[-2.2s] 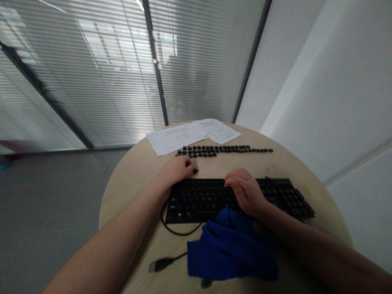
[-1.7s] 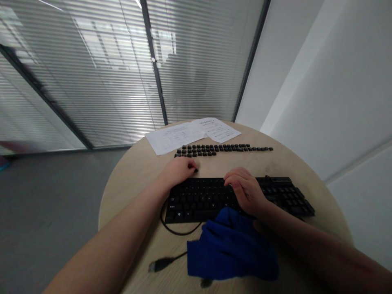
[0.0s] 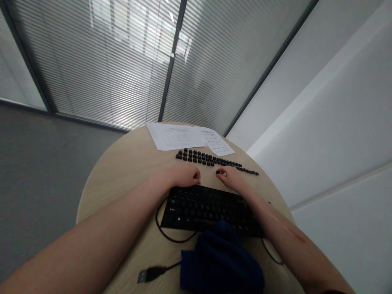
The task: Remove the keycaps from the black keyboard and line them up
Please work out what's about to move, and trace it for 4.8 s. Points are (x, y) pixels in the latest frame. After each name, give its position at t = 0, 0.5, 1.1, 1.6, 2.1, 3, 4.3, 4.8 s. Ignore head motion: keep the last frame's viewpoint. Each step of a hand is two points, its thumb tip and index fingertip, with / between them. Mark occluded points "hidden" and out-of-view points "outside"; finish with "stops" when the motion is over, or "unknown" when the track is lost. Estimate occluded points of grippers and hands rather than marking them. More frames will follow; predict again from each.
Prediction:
wire keycap puller with dark handle: hidden hidden hidden (262, 190) (238, 189) (244, 193) (239, 194) (241, 194)
black keycap: (218, 173) (219, 169) (217, 166) stops
left hand: (198, 182)/(195, 184) (197, 182)/(194, 185) (197, 182)/(196, 184) (200, 180)/(194, 184) (200, 180)/(193, 183) (203, 181)/(196, 185) (208, 190)/(202, 189) (208, 190)/(202, 189)
right hand: (217, 175)/(216, 174) (220, 172)/(219, 169) (219, 167)/(218, 166) (273, 175)/(254, 184) (237, 192)/(232, 186) (247, 187)/(240, 193) (237, 193)/(234, 200) (234, 198)/(234, 203)

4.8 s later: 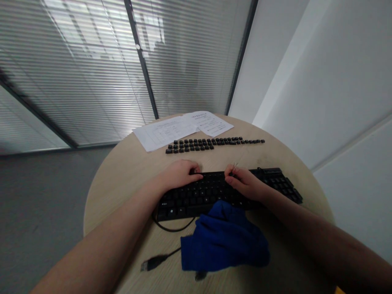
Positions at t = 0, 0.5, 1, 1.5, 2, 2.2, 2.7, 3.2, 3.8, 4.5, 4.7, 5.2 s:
wire keycap puller with dark handle: (233, 173) (234, 174) (235, 177) (237, 179) (234, 178) (232, 180) (249, 166) (233, 182) (226, 188) (232, 174) (229, 177) (224, 183)
black keycap: hidden hidden hidden hidden hidden hidden (227, 175) (215, 174) (209, 170) (208, 168) (211, 169) (215, 174)
left hand: (202, 178)/(197, 177) (202, 177)/(198, 178) (202, 177)/(197, 178) (202, 178)/(197, 178) (202, 178)/(197, 178) (203, 177)/(198, 178) (202, 177)/(197, 179) (210, 173)/(206, 174) (210, 175)/(206, 176) (208, 171)/(204, 173) (210, 173)/(207, 174) (214, 177)/(213, 178)
right hand: (225, 179)/(228, 183) (229, 175)/(231, 181) (232, 177)/(233, 184) (234, 179)/(235, 186) (230, 180)/(230, 183) (225, 184)/(224, 183) (236, 172)/(234, 175) (224, 184)/(224, 183) (219, 191)/(218, 190) (229, 174)/(229, 181) (231, 170)/(222, 170) (218, 179)/(215, 176)

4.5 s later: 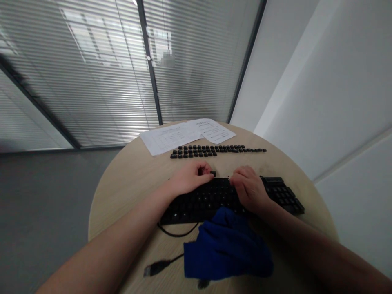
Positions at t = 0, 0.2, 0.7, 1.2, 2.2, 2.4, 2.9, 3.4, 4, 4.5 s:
wire keycap puller with dark handle: (236, 180) (233, 183) (228, 189) hidden hidden hidden (261, 168) (247, 177) (244, 178) (242, 181)
black keycap: (213, 173) (216, 174) (219, 180) (223, 154) stops
left hand: (213, 177)/(208, 178) (215, 179)/(211, 179) (218, 183)/(217, 184) (202, 177)/(203, 179) (200, 179)/(205, 175) (200, 179)/(204, 176) (204, 178)/(203, 179) (208, 182)/(205, 181) stops
right hand: (234, 180)/(232, 187) (235, 177)/(226, 176) (222, 185)/(219, 182) (224, 156)/(222, 154) (220, 156)/(218, 153) (221, 154)/(219, 151) (266, 151)/(253, 163) (250, 166)/(243, 178) (245, 169)/(241, 183) (235, 185)/(237, 190)

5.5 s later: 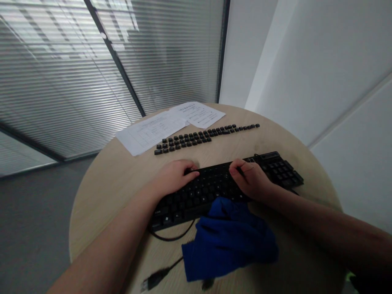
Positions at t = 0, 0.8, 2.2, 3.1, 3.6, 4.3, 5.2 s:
wire keycap puller with dark handle: (239, 171) (246, 165) (217, 181) (220, 183) hidden hidden (266, 141)
black keycap: hidden (226, 172) (201, 167) (209, 171) (229, 152) (215, 139) (213, 138)
left hand: (198, 173)/(195, 175) (197, 174)/(197, 174) (200, 169)/(198, 173) (208, 177)/(204, 178) (203, 170)/(201, 172) (194, 173)/(193, 174) (197, 173)/(196, 176)
right hand: (230, 169)/(232, 176) (237, 164)/(238, 171) (213, 185)/(213, 185) (217, 180)/(210, 172) (230, 159)/(227, 155) (216, 141)/(214, 140) (271, 119)/(247, 137)

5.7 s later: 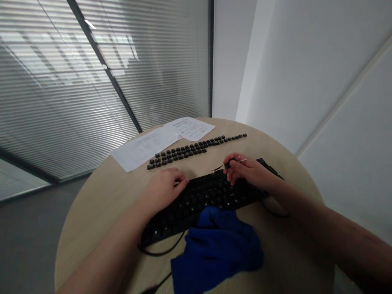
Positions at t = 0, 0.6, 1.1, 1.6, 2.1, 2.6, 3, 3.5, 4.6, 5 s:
wire keycap puller with dark handle: (230, 164) (230, 170) (229, 170) (226, 173) (228, 175) (232, 176) (233, 177) (235, 173) (214, 193) (227, 176)
black keycap: hidden hidden hidden hidden hidden hidden hidden (216, 176) (196, 184) (191, 178)
left hand: (187, 180)/(183, 188) (193, 187)/(188, 193) (192, 191)/(188, 194) (193, 191)/(188, 193) (193, 191)/(188, 193) (193, 191)/(189, 193) (193, 190)/(189, 193) (194, 190)/(191, 191) (197, 189)/(194, 192) (191, 183)/(187, 185)
right hand: (227, 162)/(226, 165) (226, 161)/(226, 173) (223, 164)/(226, 177) (219, 174)/(222, 182) (220, 175)/(220, 179) (223, 176)/(223, 181) (223, 177)/(223, 182) (226, 171)/(227, 179) (214, 196)/(209, 202) (221, 177)/(217, 179)

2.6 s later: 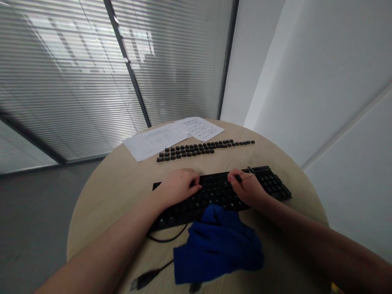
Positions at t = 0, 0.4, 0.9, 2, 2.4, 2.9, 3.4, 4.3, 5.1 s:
wire keycap puller with dark handle: (238, 178) (239, 179) (242, 175) (221, 191) (234, 178) (227, 191) hidden hidden hidden
black keycap: hidden hidden (224, 176) (205, 180) (200, 174) (212, 183) (215, 180) (218, 151) (217, 151)
left hand: (199, 187)/(195, 188) (199, 187)/(195, 189) (200, 186)/(197, 188) (204, 186)/(201, 188) (200, 179)/(195, 180) (212, 191)/(209, 192) (211, 186)/(210, 187) (188, 174)/(187, 177) (189, 174)/(187, 177)
right hand: (229, 177)/(229, 182) (230, 178)/(229, 182) (233, 173)/(234, 181) (220, 194)/(215, 199) (229, 177)/(224, 179) (222, 187)/(214, 181) (221, 184)/(219, 179) (219, 153)/(218, 151) (219, 153)/(217, 150)

